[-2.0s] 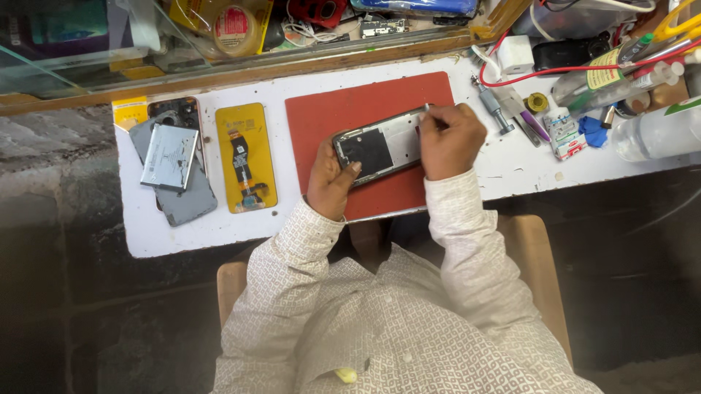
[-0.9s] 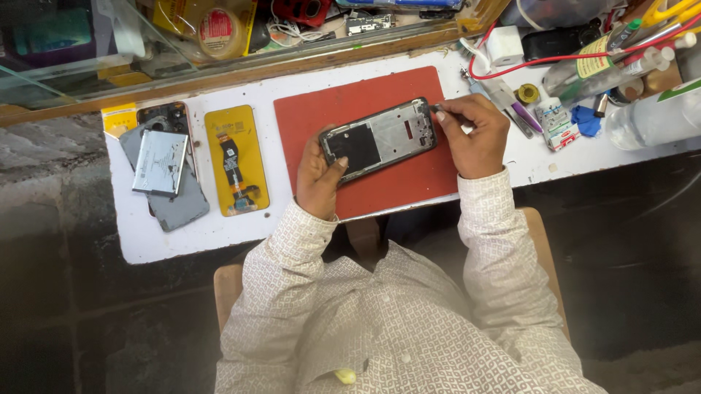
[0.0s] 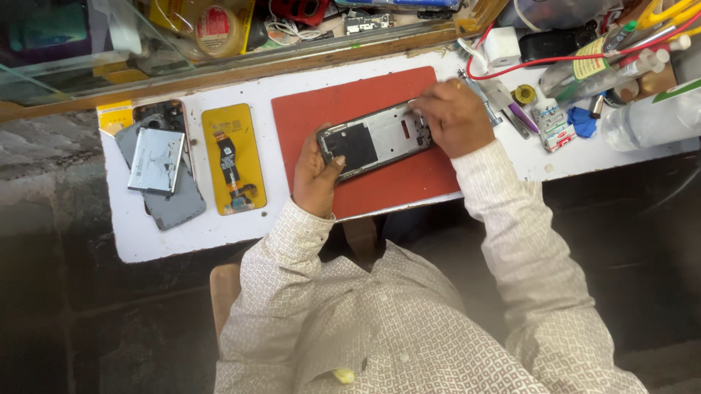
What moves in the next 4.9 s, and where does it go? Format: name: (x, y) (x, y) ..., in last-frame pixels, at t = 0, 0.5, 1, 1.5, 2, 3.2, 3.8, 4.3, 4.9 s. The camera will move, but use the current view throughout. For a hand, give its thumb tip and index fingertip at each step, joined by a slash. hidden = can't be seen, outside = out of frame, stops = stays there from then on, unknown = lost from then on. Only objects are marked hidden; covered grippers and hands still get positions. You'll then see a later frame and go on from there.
flat rectangular razor blade: (412, 106) (422, 140) (418, 145) (417, 132) (411, 121) (428, 137) (419, 121) (414, 111) (415, 127)
right hand: (423, 108)/(415, 104) (434, 142)/(425, 138) (435, 142)/(424, 139) (432, 133)/(421, 131) (427, 120)/(415, 118) (437, 133)/(433, 126) (434, 122)/(423, 121) (428, 113)/(419, 111) (430, 124)/(420, 122)

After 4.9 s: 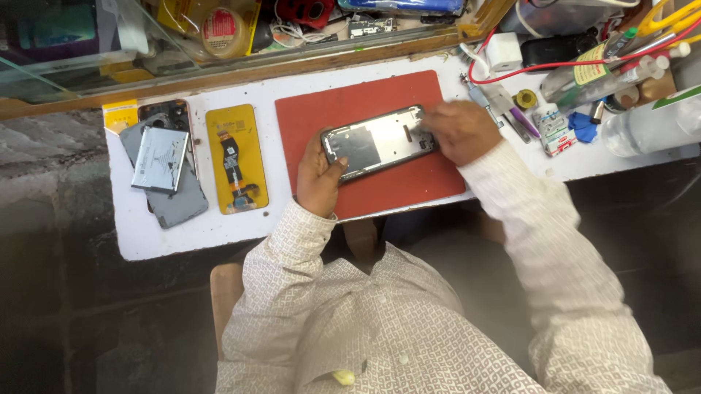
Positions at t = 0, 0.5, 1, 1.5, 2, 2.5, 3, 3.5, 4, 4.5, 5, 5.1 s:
phone mid-frame chassis: (377, 143) (361, 132) (300, 152) (263, 137) (262, 143) (234, 178) (248, 148) (144, 165) (338, 138) (360, 133) (363, 138) (367, 139)
flat rectangular razor blade: (417, 129) (541, 142) (513, 144) stops
thin scalpel blade: hidden (463, 150) (463, 150) (463, 150) (463, 150) (463, 150) (463, 150) (463, 150) (463, 150) (469, 184) (516, 180) (503, 180)
left hand: (344, 160)/(338, 128) (329, 161)/(319, 131) (265, 182)/(247, 149) (230, 181)/(211, 146) (221, 179)/(207, 145) (182, 215)/(171, 199) (199, 203)/(195, 179) (120, 239)/(108, 209) (296, 163)/(297, 146) (332, 159)/(325, 135) (340, 161)/(331, 132) (340, 164)/(333, 136)
right hand: (432, 127)/(422, 124) (541, 152)/(547, 147) (503, 150)/(520, 133) (473, 161)/(484, 146) (479, 172)/(487, 160) (476, 172)/(491, 159) (459, 171)/(467, 158) (466, 173)/(473, 170) (468, 170)/(472, 167) (466, 198)/(473, 191) (517, 189)/(521, 173) (507, 187)/(505, 169)

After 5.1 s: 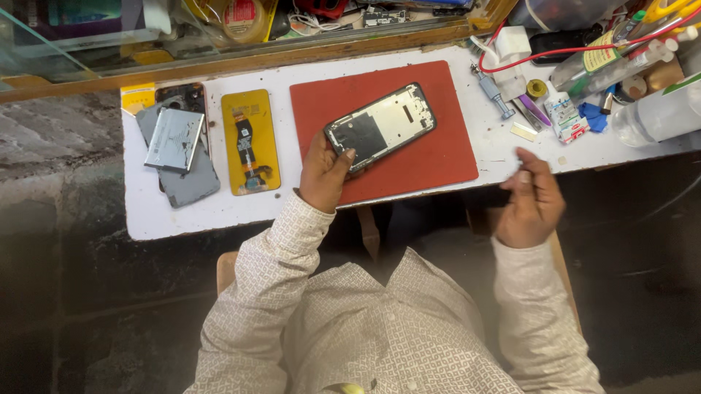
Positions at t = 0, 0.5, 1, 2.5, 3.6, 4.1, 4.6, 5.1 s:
phone mid-frame chassis: (380, 126) (368, 118) (224, 71) (380, 127) (381, 127) (381, 128) stops
thin scalpel blade: (517, 166) (413, 156) hidden (335, 134) (342, 130) (358, 121) (382, 109) (427, 89)
left hand: (353, 151)/(347, 123) (334, 142)/(322, 111) (212, 132)/(185, 99) (342, 153)/(341, 132) (341, 156)/(341, 133) (348, 154)/(343, 133) stops
right hand: (521, 173)/(519, 156) (425, 155)/(434, 150) (323, 231)/(324, 225) (343, 137)/(344, 133) (346, 133)/(351, 135) (363, 123)/(370, 127) (386, 110)/(390, 114) (430, 94)/(434, 94)

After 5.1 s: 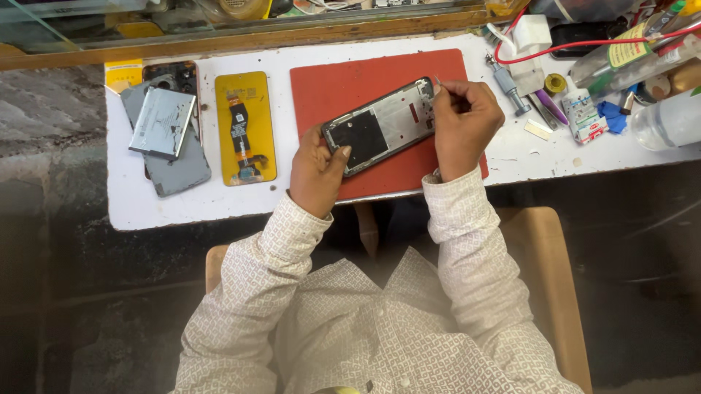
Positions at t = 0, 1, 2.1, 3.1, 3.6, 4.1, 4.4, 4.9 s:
thin scalpel blade: (436, 81) (417, 91) (377, 105) (336, 127) (335, 128) (334, 125) (338, 122) (360, 113)
right hand: (439, 87)/(443, 87) (417, 93)/(421, 93) (381, 105)/(384, 103) (345, 129)/(347, 128) (343, 130)/(346, 128) (342, 127)/(346, 126) (347, 125)/(351, 124) (365, 115)/(369, 114)

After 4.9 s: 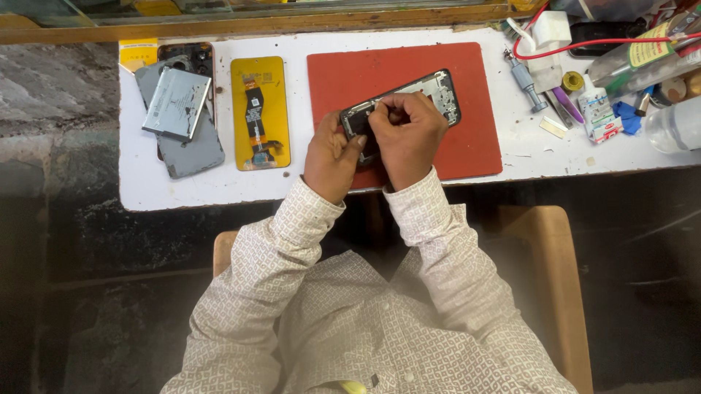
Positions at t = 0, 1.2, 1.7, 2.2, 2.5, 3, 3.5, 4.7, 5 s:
thin scalpel blade: (377, 102) (433, 79) (425, 86) (383, 107) (360, 107) (360, 104) (372, 101) (410, 92) (424, 88)
left hand: (364, 139)/(359, 114) (363, 141)/(357, 116) (378, 130)/(361, 104) (374, 118)/(379, 98) (367, 116)/(377, 103) (370, 117)/(380, 97) (373, 118)/(378, 97) stops
right hand: (382, 104)/(386, 103) (436, 82)/(438, 82) (429, 88)/(430, 89) (389, 111)/(391, 107) (369, 111)/(370, 104) (368, 107)/(370, 105) (375, 106)/(379, 105) (412, 96)/(414, 96) (429, 90)/(430, 92)

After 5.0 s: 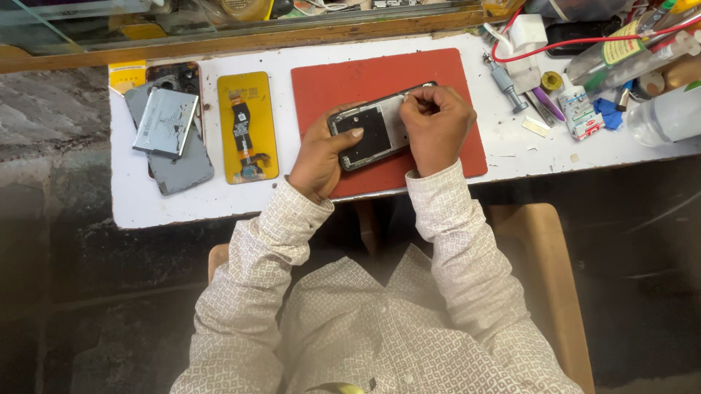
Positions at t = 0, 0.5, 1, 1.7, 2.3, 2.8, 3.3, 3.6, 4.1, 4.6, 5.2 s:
thin scalpel blade: (406, 95) (407, 94) (418, 87) (408, 96) (408, 96) (423, 88) (437, 85) (439, 76) (367, 120) (349, 124) (351, 124)
left hand: (360, 132)/(361, 108) (362, 131)/(361, 108) (361, 133)/(364, 107) (359, 131)/(362, 111) (359, 134)/(361, 109) (359, 133)/(362, 110) (354, 130)/(359, 110) (355, 131)/(362, 105) (365, 134)/(369, 110) (364, 134)/(371, 117) (364, 134)/(370, 120)
right hand: (412, 97)/(413, 99) (412, 96)/(414, 96) (424, 89)/(424, 87) (413, 97)/(414, 98) (415, 96)/(415, 97) (426, 88)/(427, 89) (442, 84)/(443, 86) (442, 74)/(443, 78) (375, 124)/(377, 121) (359, 125)/(359, 121) (359, 126)/(361, 122)

